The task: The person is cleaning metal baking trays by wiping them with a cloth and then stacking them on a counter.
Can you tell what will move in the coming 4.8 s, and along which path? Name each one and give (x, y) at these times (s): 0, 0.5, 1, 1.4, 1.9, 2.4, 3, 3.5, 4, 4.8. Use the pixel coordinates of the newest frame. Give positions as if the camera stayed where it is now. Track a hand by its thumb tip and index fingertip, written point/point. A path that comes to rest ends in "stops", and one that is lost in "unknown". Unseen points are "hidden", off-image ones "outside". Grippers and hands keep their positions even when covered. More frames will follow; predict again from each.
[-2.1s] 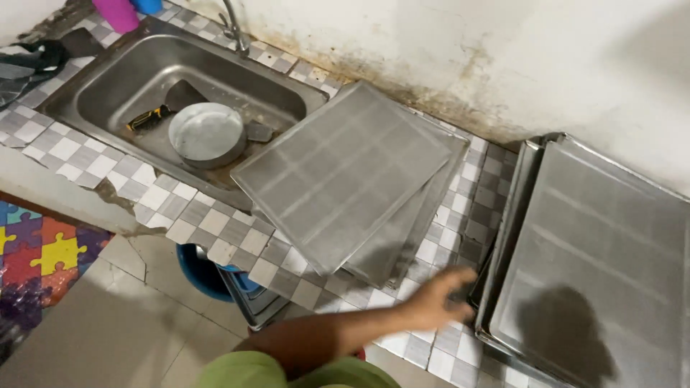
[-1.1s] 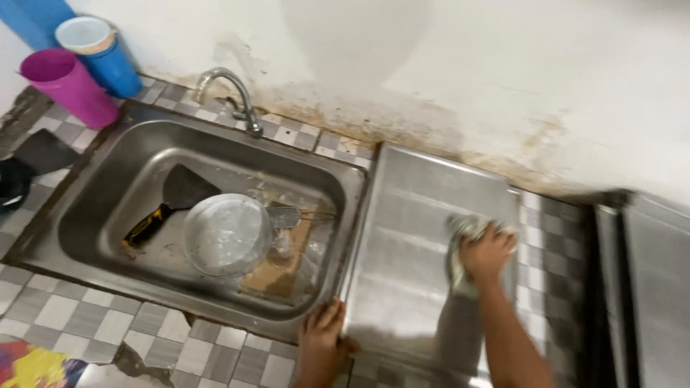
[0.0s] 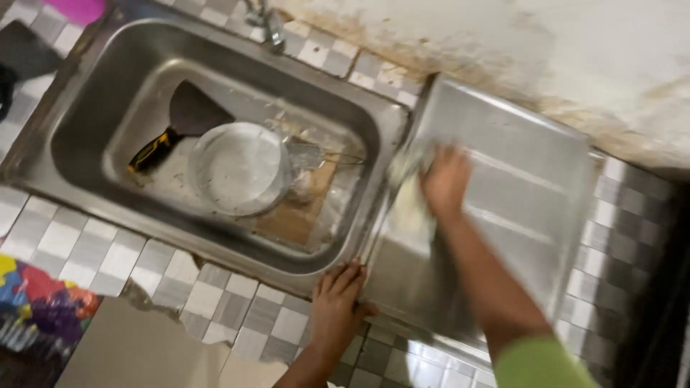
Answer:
crumpled pale cloth: (412, 185) (382, 240) (405, 236) (411, 215) (508, 293) (393, 149) (463, 296) (472, 290) (478, 290) (485, 298)
scraper with black and yellow handle: (181, 125) (181, 125) (181, 125) (181, 125) (181, 125) (181, 125) (180, 121) (148, 94) (429, 211) (443, 240)
metal baking tray: (480, 216) (474, 224) (476, 221) (474, 221) (474, 225) (476, 220) (483, 222) (483, 222) (483, 222) (495, 221)
left hand: (376, 310)/(365, 270) (373, 312)/(363, 274) (375, 310)/(370, 276) (373, 307)/(372, 276) (373, 309)/(372, 277) (373, 308)/(373, 273) (167, 170)/(159, 153) (138, 148)/(139, 114) (430, 275)/(437, 252) (481, 270)/(477, 265)
right hand: (423, 173)/(435, 148) (398, 235)/(398, 211) (422, 247)/(425, 216) (430, 220)/(431, 196) (528, 283)/(539, 261) (405, 170)/(419, 140) (454, 317)/(474, 298) (473, 308)/(498, 289) (479, 312)/(502, 290) (480, 312)/(506, 288)

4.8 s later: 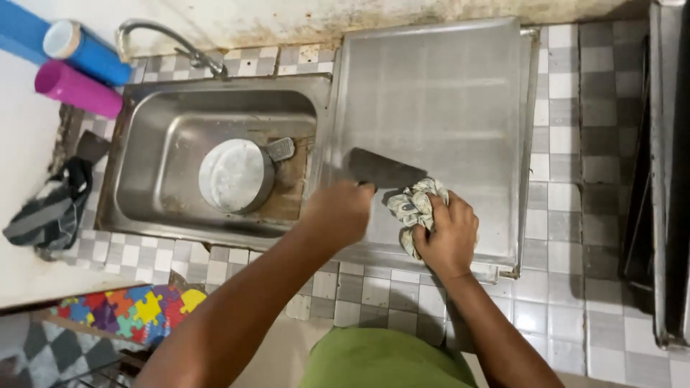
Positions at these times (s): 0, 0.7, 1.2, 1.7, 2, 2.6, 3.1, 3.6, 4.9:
crumpled pale cloth: (415, 210) (412, 206) (414, 202) (406, 199) (428, 131) (336, 204) (403, 65) (394, 131) hidden
scraper with black and yellow handle: (379, 175) (381, 124) (393, 58) (405, 65) (287, 148) (193, 160) stops
metal baking tray: (426, 140) (424, 140) (421, 139) (419, 147) (443, 144) (385, 192) (367, 169) (362, 167) (559, 247)
left hand: (359, 177)/(363, 176) (360, 152)/(374, 131) (386, 75)/(380, 72) (403, 88)/(405, 93) (246, 191)/(253, 169) (296, 261)/(286, 209) (301, 228)/(281, 202) (283, 209)/(282, 203) (305, 185)/(278, 147)
right hand: (419, 225)/(429, 194) (416, 226)/(426, 193) (416, 217)/(426, 189) (414, 215)/(426, 184) (435, 136)/(452, 111) (339, 234)/(347, 197) (394, 76)/(409, 51) (408, 145)/(405, 135) unknown

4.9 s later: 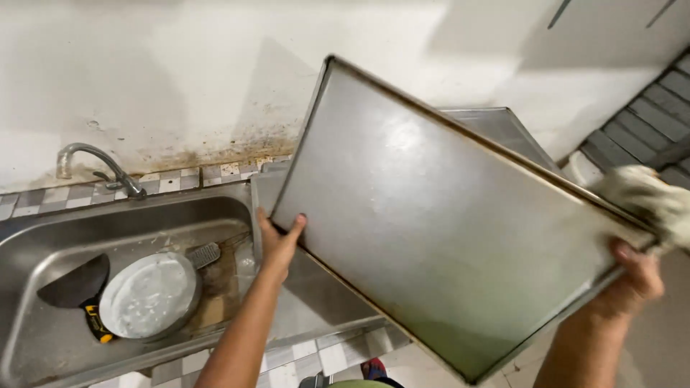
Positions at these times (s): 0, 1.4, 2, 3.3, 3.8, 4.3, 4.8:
crumpled pale cloth: (645, 199) hidden (373, 245) (274, 162) (315, 281) (363, 260) (348, 312)
metal baking tray: (442, 221) (515, 184) stops
metal baking tray with brown stain: hidden (331, 230) (324, 234) (315, 206) (315, 202) (334, 197) (333, 198)
left hand: (302, 216)/(257, 210) (467, 264)/(473, 228) (306, 331)/(261, 294) (301, 298)/(261, 276) (295, 297)/(274, 277) (317, 294)/(296, 264) (309, 304)/(299, 267)

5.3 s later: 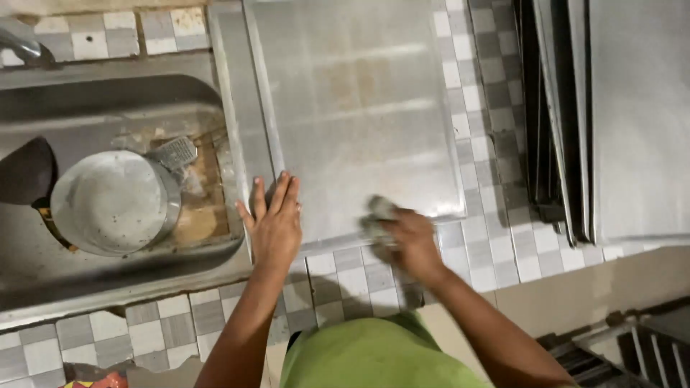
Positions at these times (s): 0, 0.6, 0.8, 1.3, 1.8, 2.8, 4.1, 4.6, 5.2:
crumpled pale cloth: (379, 224) (376, 198) (428, 103) (397, 202) (458, 188) (379, 274) hidden (390, 228) (327, 24)
metal baking tray with brown stain: (358, 113) (354, 112) (357, 106) (359, 105) (355, 107) (381, 141) (668, 127) (616, 102) (616, 102)
metal baking tray: hidden hidden hidden hidden hidden hidden (341, 184) (321, 159) (278, 130)
left hand: (294, 205)/(293, 177) (295, 203)/(293, 177) (296, 200)/(294, 173) (295, 200)/(295, 175) (295, 202)/(296, 177) (313, 269)/(319, 251) (584, 190)/(558, 170) (239, 236)/(222, 243) (238, 220)/(237, 230)
right hand: (370, 244)/(371, 219) (368, 225)/(364, 201) (416, 124)/(424, 108) (392, 227)/(390, 210) (448, 209)/(459, 185) (407, 290)/(387, 287) unknown

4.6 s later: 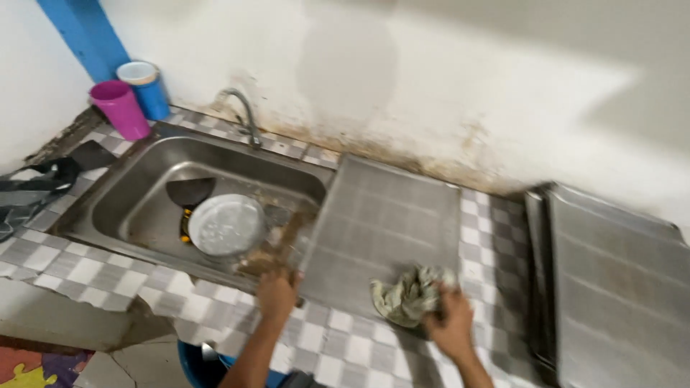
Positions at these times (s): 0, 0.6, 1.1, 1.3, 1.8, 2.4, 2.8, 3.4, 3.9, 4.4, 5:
crumpled pale cloth: (410, 295) (405, 184) (315, 155) (311, 182) (286, 261) (436, 329) (342, 265) (324, 237) (379, 237) (409, 238) (536, 255)
metal baking tray: (379, 237) (360, 218) (363, 207) (362, 211) (354, 221) (362, 223) (362, 226) (365, 223) (364, 225) (363, 227) (449, 214)
left hand: (300, 272)/(285, 273) (302, 265)/(295, 274) (297, 260)/(293, 268) (295, 258)/(291, 264) (279, 244)/(290, 255) (296, 252)/(297, 257) (297, 256)/(294, 256) (295, 257)/(293, 257) (295, 256)/(293, 255) (297, 257)/(296, 258) (352, 233)/(356, 215)
right hand: (429, 315)/(439, 283) (402, 192)/(416, 182) (320, 152)/(327, 149) (316, 181)/(322, 177) (282, 269)/(282, 256) (447, 338)/(449, 325) (344, 282)/(346, 266) (340, 247)/(340, 239) (357, 263)/(371, 247) (404, 259)/(408, 245) (498, 278)/(541, 261)

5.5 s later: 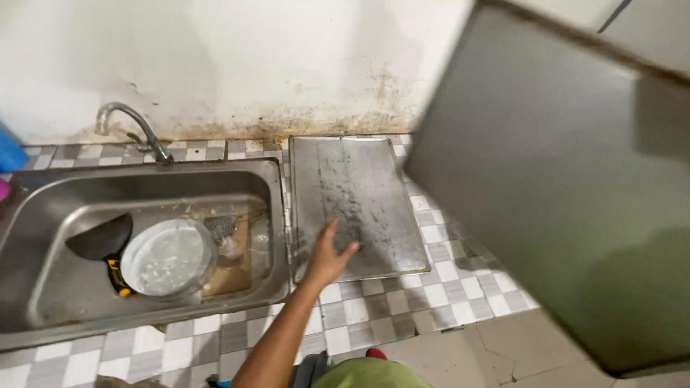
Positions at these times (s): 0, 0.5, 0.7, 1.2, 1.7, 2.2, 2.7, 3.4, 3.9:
crumpled pale cloth: (527, 209) (563, 239) (559, 229) (397, 256) (353, 163) (305, 167) (292, 165) (402, 252) (389, 186)
metal baking tray: (484, 174) (553, 183) (553, 183) (553, 183) (553, 183) (553, 183) (553, 183) (553, 183) hidden
left hand: (356, 245)/(333, 219) (354, 279)/(329, 251) (343, 279)/(313, 256) (342, 273)/(298, 254) (340, 270)/(296, 253) (335, 271)/(295, 253) (326, 273)/(296, 252) (325, 280)/(309, 261) (330, 270)/(301, 253)

